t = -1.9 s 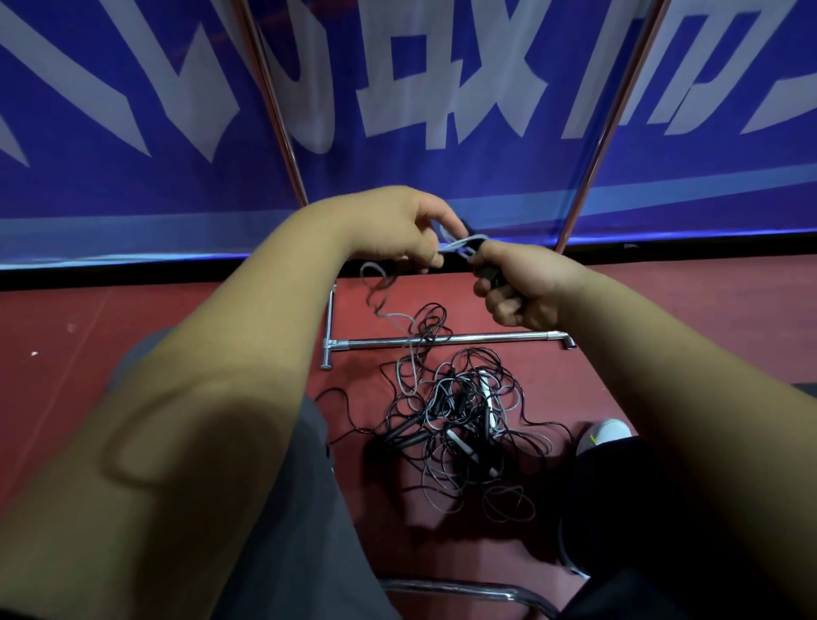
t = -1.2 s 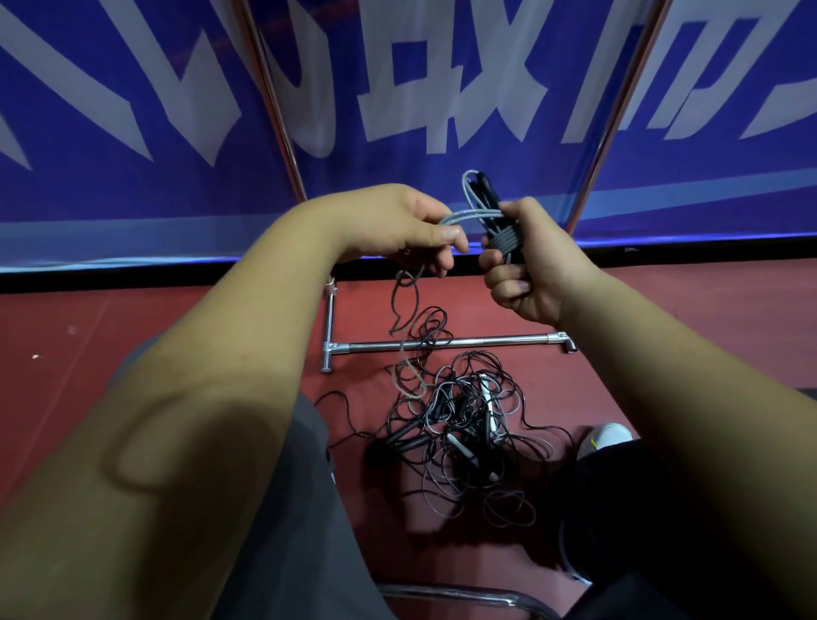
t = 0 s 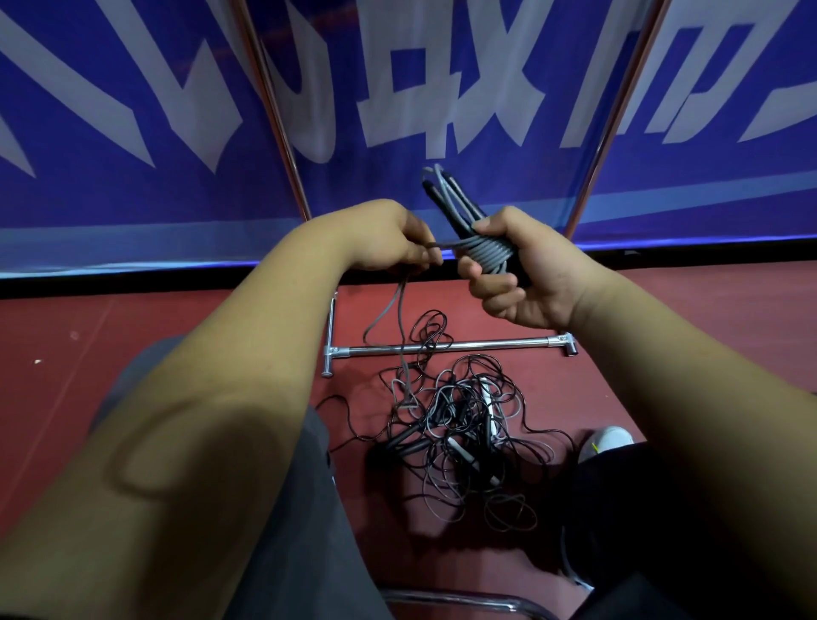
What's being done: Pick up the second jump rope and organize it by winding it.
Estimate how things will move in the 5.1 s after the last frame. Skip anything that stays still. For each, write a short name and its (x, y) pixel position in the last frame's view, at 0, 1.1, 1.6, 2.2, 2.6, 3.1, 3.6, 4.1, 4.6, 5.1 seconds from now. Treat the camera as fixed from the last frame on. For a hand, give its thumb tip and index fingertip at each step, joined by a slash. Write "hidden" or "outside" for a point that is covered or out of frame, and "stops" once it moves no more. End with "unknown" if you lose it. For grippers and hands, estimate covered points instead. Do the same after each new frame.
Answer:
gray jump rope with black handles: (484, 247) (486, 251) (495, 245) (488, 245) (488, 246) (478, 301) (477, 289) (491, 253) (504, 243) (471, 276)
left hand: (434, 257)/(436, 259) (427, 257)/(431, 249) (456, 241)/(449, 265) (437, 263)/(442, 273) (432, 277)/(436, 284) (435, 270)/(451, 270) (437, 259)/(455, 247) (453, 256)/(446, 263) (439, 280)/(440, 291) (423, 258)/(429, 263)
right hand: (472, 233)/(463, 255) (476, 226)/(471, 244) (489, 220)/(481, 243) (481, 228)/(476, 252) (481, 232)/(487, 249) (465, 287)/(420, 310) (459, 272)/(459, 289) (498, 205)/(480, 253) (499, 219)/(498, 243) (458, 252)/(443, 290)

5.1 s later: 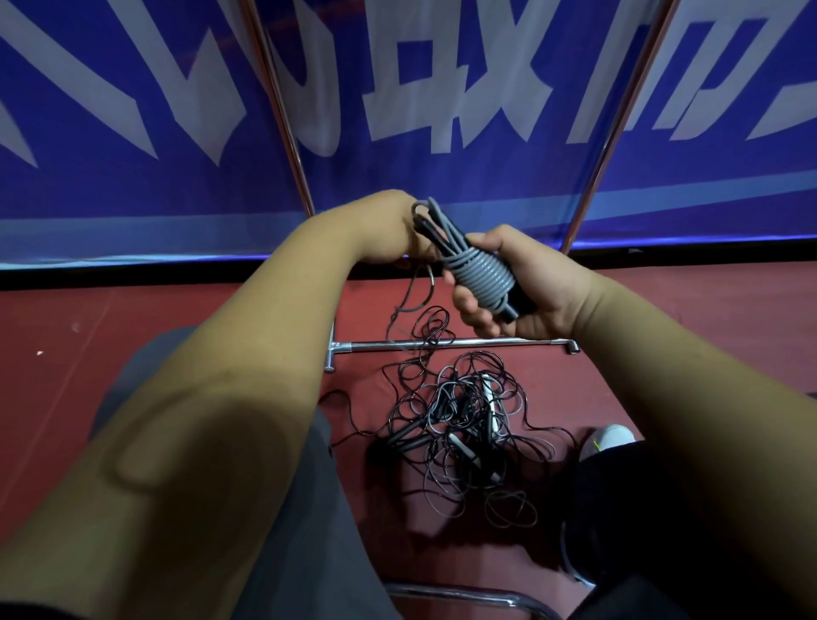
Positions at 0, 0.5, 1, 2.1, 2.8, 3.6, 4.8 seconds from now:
gray jump rope with black handles: (477, 271) (471, 299) (480, 273) (501, 258) (498, 244) (479, 307) (485, 268)
left hand: (429, 253)/(434, 257) (444, 249)/(462, 233) (428, 242)/(439, 230) (472, 218)/(463, 239) (437, 262)/(438, 260) (448, 258)/(463, 247) (438, 269)/(433, 273)
right hand: (465, 247)/(449, 285) (450, 279)/(441, 304) (472, 236)/(460, 266) (498, 222)/(484, 248) (490, 215)/(486, 238) (452, 289)/(432, 310) (473, 221)/(464, 257)

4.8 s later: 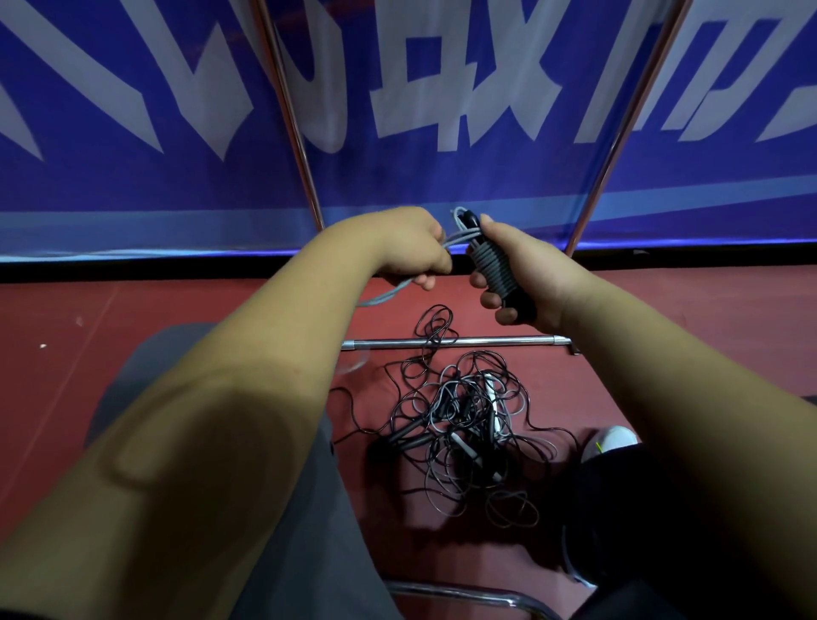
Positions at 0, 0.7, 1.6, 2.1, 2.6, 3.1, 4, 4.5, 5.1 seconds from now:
gray jump rope with black handles: (493, 267) (511, 252) (482, 311) (488, 298) (497, 271) (494, 267) (493, 266) (483, 299) (490, 302)
left hand: (445, 268)/(439, 272) (442, 258)/(451, 259) (445, 250)/(461, 243) (449, 248)/(467, 238) (469, 246)/(455, 255) (432, 253)/(437, 265) (437, 271)/(428, 261) (429, 263)/(441, 259) (439, 253)/(461, 241)
right hand: (481, 220)/(472, 256) (500, 208)/(503, 244) (454, 288)/(415, 302) (460, 265)/(455, 287) (487, 220)/(472, 258) (479, 216)/(473, 253) (479, 223)/(460, 260) (452, 263)/(418, 307) (456, 266)/(452, 288)

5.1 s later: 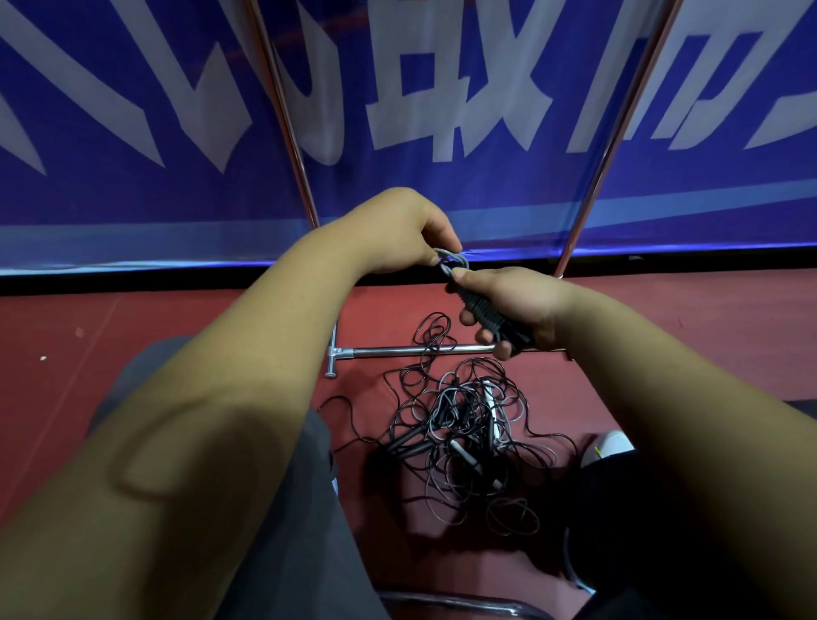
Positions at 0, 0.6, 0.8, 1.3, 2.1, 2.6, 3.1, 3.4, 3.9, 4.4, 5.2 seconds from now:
gray jump rope with black handles: (485, 309) (482, 305) (487, 296) (490, 278) (503, 266) (488, 292) (473, 338) (479, 324) (486, 295) (490, 292) (489, 288)
left hand: (434, 262)/(455, 250) (435, 301)/(427, 280) (448, 279)/(435, 284) (444, 273)/(442, 270) (443, 248)/(447, 266) (423, 285)/(435, 278) (450, 283)/(459, 271) (451, 270)/(467, 262) (458, 282)/(464, 253) (472, 272)/(445, 279) (459, 255)/(449, 261)
right hand: (451, 274)/(447, 296) (459, 254)/(452, 287) (467, 247)/(457, 278) (472, 224)/(458, 265) (488, 218)/(469, 257) (462, 248)/(441, 297) (427, 303)/(426, 337) (438, 288)/(443, 311) (482, 237)/(456, 279) (478, 236)/(463, 273) (481, 235)/(464, 268)

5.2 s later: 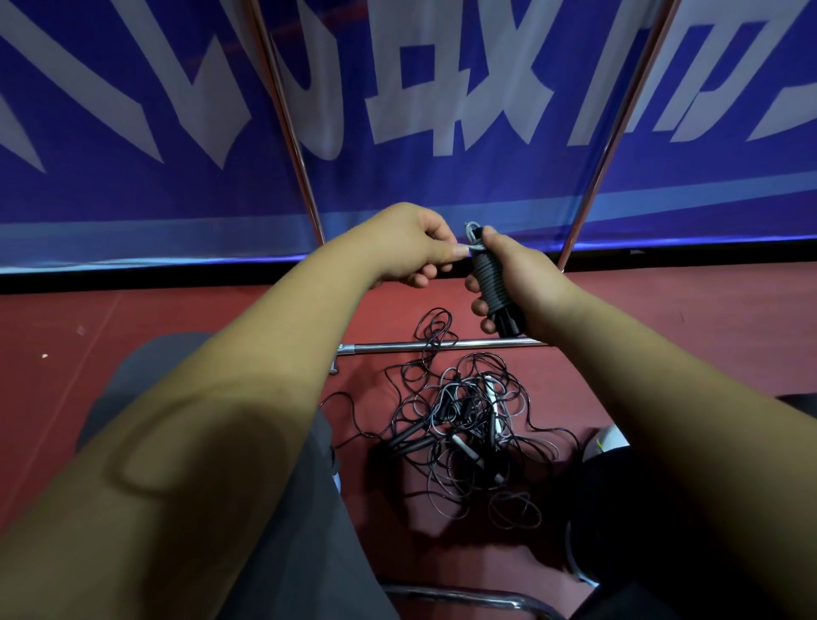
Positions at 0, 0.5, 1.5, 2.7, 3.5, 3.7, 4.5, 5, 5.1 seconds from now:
gray jump rope with black handles: (492, 281) (479, 287) (491, 279) (497, 278) (496, 274) (492, 271) (496, 273) (475, 271) (476, 268)
left hand: (461, 248)/(450, 255) (445, 236)/(436, 236) (453, 241)/(450, 227) (456, 235)/(456, 229) (474, 233)/(464, 212) (465, 232)/(462, 206) (465, 220)/(476, 212) (426, 198)/(434, 196) (424, 193)/(432, 188)
right hand: (483, 229)/(465, 261) (470, 231)/(461, 247) (483, 228)/(465, 259) (479, 219)/(463, 248) (487, 216)/(470, 245) (482, 212)/(465, 238) (486, 229)/(470, 247) (447, 240)/(450, 252) (449, 236)/(451, 245)

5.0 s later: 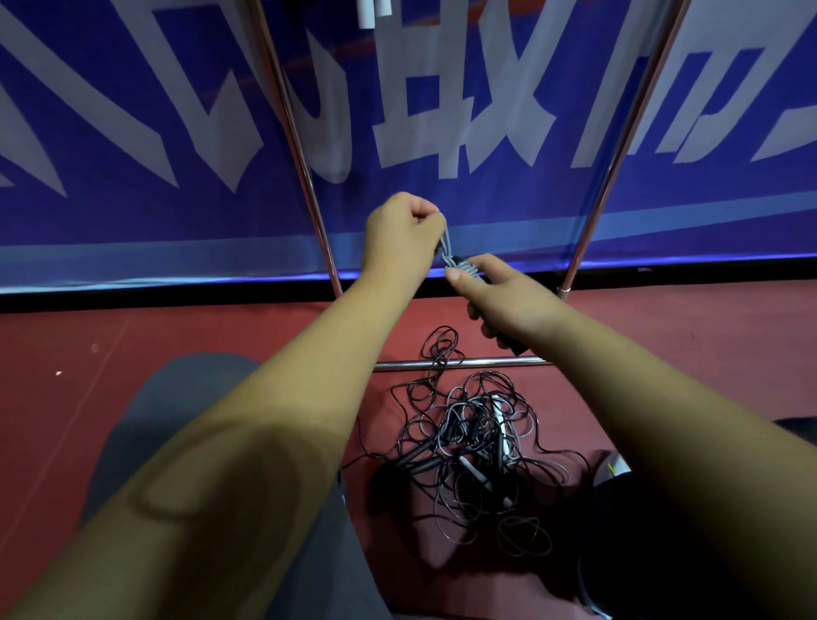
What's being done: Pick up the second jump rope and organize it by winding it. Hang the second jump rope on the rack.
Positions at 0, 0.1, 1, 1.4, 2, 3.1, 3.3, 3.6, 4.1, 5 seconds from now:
gray jump rope with black handles: (480, 291) (481, 289) (492, 282) (483, 154) outside outside outside hidden hidden hidden
tangled gray and black jump ropes: (472, 441) (472, 441) (472, 441) (472, 441) (472, 441) (472, 441) (472, 441) (472, 441) (463, 422) (461, 399)
left hand: (431, 223)/(439, 221) (428, 218)/(437, 214) (438, 188)/(447, 178) outside outside (418, 110)/(429, 98) (433, 249)/(440, 244) (425, 369)/(428, 376) (444, 448)/(442, 427) (447, 332)/(452, 337)
right hand: (451, 264)/(455, 275) (453, 260)/(456, 268) (458, 235)/(463, 231) (454, 38)/(468, 22) outside (465, 84)/(459, 94) (460, 249)/(455, 258) (474, 371)/(469, 383) (472, 437)/(460, 426) (475, 376)/(461, 354)

